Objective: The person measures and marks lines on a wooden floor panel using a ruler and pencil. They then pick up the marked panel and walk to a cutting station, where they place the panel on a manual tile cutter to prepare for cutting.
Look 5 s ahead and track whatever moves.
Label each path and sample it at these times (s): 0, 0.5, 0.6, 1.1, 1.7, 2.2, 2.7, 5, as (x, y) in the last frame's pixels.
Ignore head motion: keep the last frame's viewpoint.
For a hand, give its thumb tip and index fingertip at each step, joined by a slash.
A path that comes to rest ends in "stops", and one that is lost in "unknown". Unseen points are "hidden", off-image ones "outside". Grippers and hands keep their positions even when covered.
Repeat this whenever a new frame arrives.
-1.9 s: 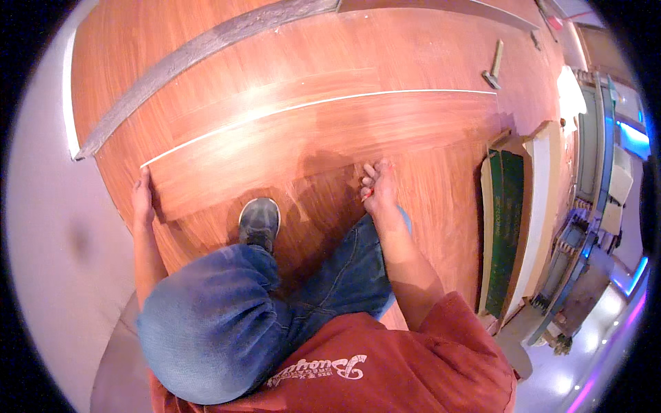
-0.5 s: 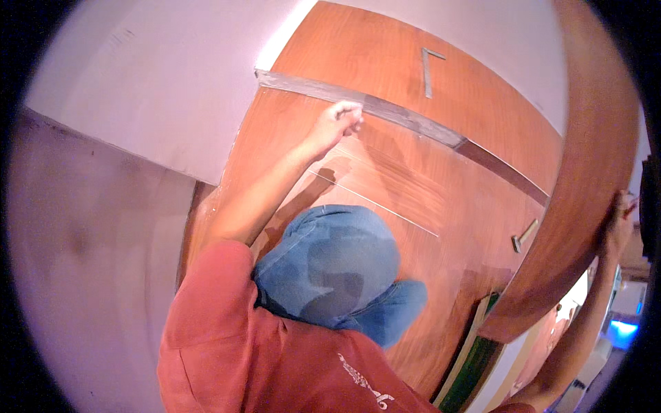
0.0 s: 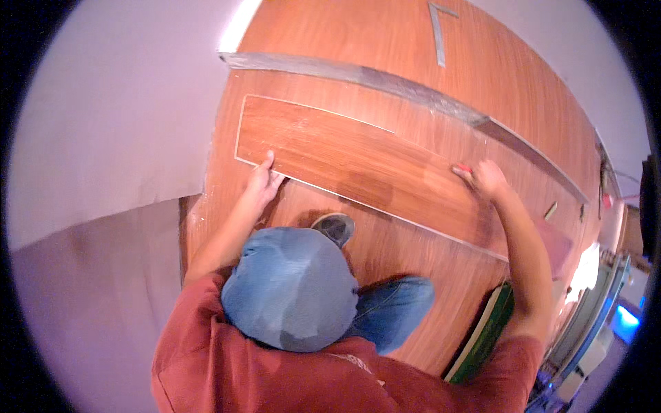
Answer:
wood-grain floor panel: (403, 180) (392, 171) stops
metal L-shaped square ruler: (437, 31) (437, 31) (437, 31) (437, 31) (416, 24) (384, 127) (234, 122) (196, 45)
red pencil: (464, 168) (427, 159) (428, 162) (414, 282) (416, 277) (392, 237) (367, 214) hidden
left hand: (269, 149)/(274, 148) (263, 154)/(265, 155) (265, 160)/(267, 161) (416, 65)/(401, 63) (415, 49)/(409, 49) (382, 211)/(387, 198) (272, 154)/(271, 150) (213, 57)/(214, 62)
right hand: (456, 170)/(464, 172) (427, 159)/(430, 157) (431, 163)/(433, 159) (418, 274)/(422, 278) (417, 270)/(420, 276) (376, 231)/(391, 208) (355, 210)/(358, 204) unknown

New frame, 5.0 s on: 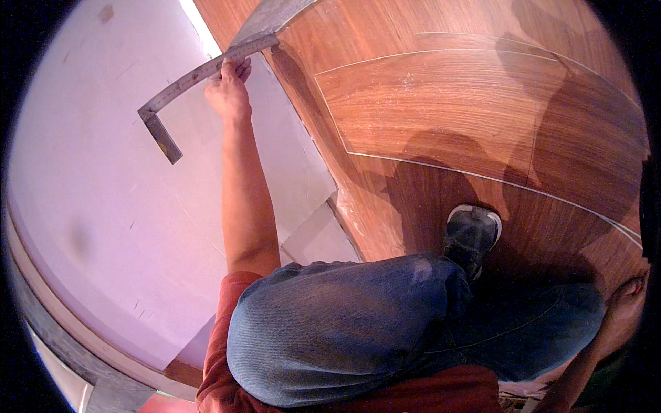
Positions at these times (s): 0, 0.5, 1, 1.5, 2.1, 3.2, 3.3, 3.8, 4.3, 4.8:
metal L-shaped square ruler: (191, 80) (192, 79) (199, 74) (223, 112) (519, 260) (515, 214) stops
red pencil: hidden hidden hidden (639, 264) (541, 241) (515, 199) stops
left hand: (226, 60)/(237, 58) (225, 61)/(236, 59) (222, 63)/(234, 60) (283, 46)/(288, 33) (492, 174)/(516, 153) (514, 173)/(530, 131) (513, 175)/(530, 134) (509, 177)/(527, 135) stops

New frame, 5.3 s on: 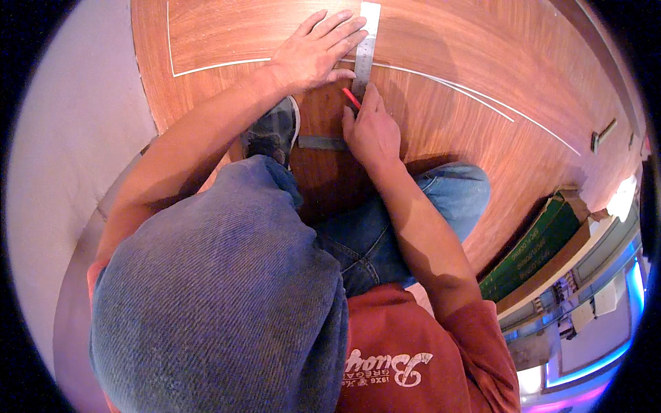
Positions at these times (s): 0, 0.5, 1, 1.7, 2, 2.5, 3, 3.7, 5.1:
metal L-shaped square ruler: (362, 83) (361, 83) (361, 83) (363, 81) (360, 88) (362, 87) (363, 87) (358, 89) (492, 251)
red pencil: (353, 99) (353, 98) (353, 98) (357, 98) (418, 38) (407, 3) (411, 8) (393, 76) (493, 266)
left hand: (349, 71)/(365, 32) (353, 73)/(368, 32) (354, 73)/(369, 31) (351, 72)/(366, 32) (351, 74)/(364, 33) (353, 78)/(366, 34) (354, 76)/(367, 35) (353, 73)/(364, 34) (380, 146)/(386, 131)
right hand: (347, 110)/(373, 87) (348, 112)/(373, 88) (347, 111)/(373, 87) (351, 109)/(375, 88) (409, 27)/(404, 41) outside/(402, 3) (405, 3)/(406, 10) (371, 91)/(388, 79) (474, 263)/(490, 254)

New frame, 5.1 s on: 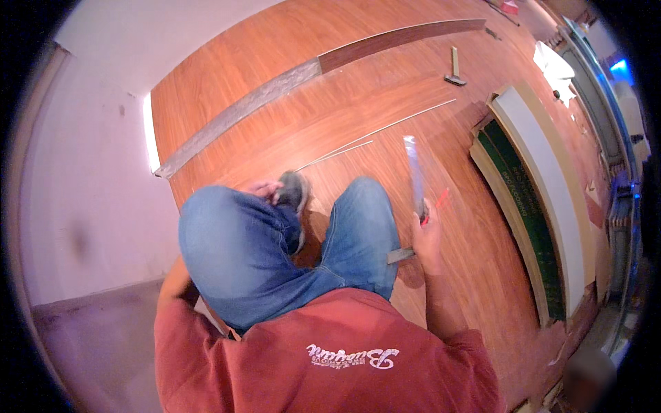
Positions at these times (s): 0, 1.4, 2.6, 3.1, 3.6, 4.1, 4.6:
metal L-shaped square ruler: (417, 196) (282, 44) (295, 44) stops
red pencil: (436, 204) (464, 200) hidden hidden hidden hidden hidden
left hand: (278, 188)/(285, 186) (301, 56)/(297, 60) stops
right hand: (416, 215)/(424, 201) (445, 200)/(455, 197) (449, 209)/(457, 206) (452, 224)/(459, 225) (451, 221)/(458, 222) (450, 224)/(458, 226) (448, 214)/(455, 209)

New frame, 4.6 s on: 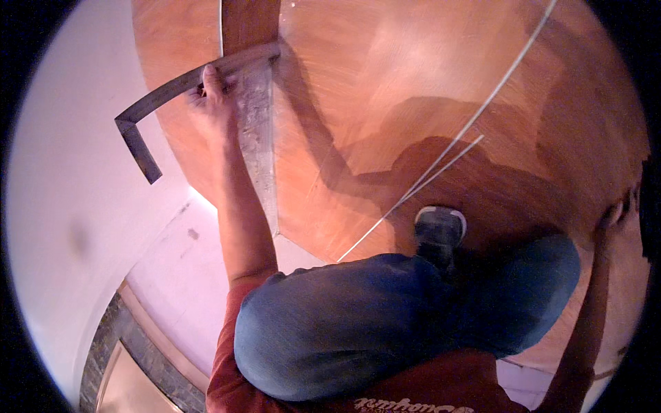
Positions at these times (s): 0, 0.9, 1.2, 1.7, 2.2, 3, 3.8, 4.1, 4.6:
metal L-shaped square ruler: (176, 88) (357, 80) (455, 105) outside outside hidden hidden hidden hidden
red pencil: hidden (627, 192) (590, 93) hidden outside hidden hidden hidden hidden
left hand: (209, 68)/(213, 74) (337, 68)/(335, 51) (425, 97)/(440, 70) (415, 26)/outside (370, 17)/(348, 5) unknown
right hand: (622, 198)/(631, 184) (604, 190)/(617, 179) (537, 139)/(545, 95) (580, 54)/(584, 40) (491, 20)/outside unknown

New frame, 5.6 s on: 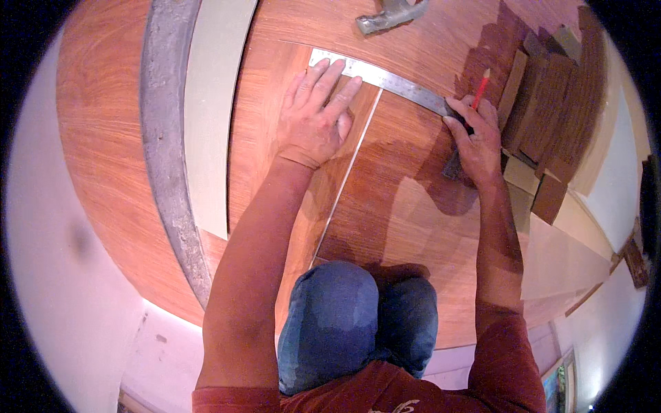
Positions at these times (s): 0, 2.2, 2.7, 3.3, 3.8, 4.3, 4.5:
metal L-shaped square ruler: (401, 87) (397, 85) (379, 76) (390, 80) (391, 82) (411, 91) (424, 93)
red pencil: (480, 91) (479, 86) (340, 29) (310, 44) (307, 48) (448, 186) (432, 221)
left hand: (339, 107)/(360, 81) (338, 107)/(358, 81) (348, 110)/(364, 78) (351, 106)/(364, 76) (352, 102)/(362, 75) (351, 100)/(366, 76) (353, 92)/(367, 70)
right hand: (449, 121)/(451, 102) (449, 120)/(450, 98) (339, 29)/(345, 40) (307, 22)/(324, 28) (305, 30)/(317, 30) (430, 185)/(430, 170) (418, 221)/(421, 210)

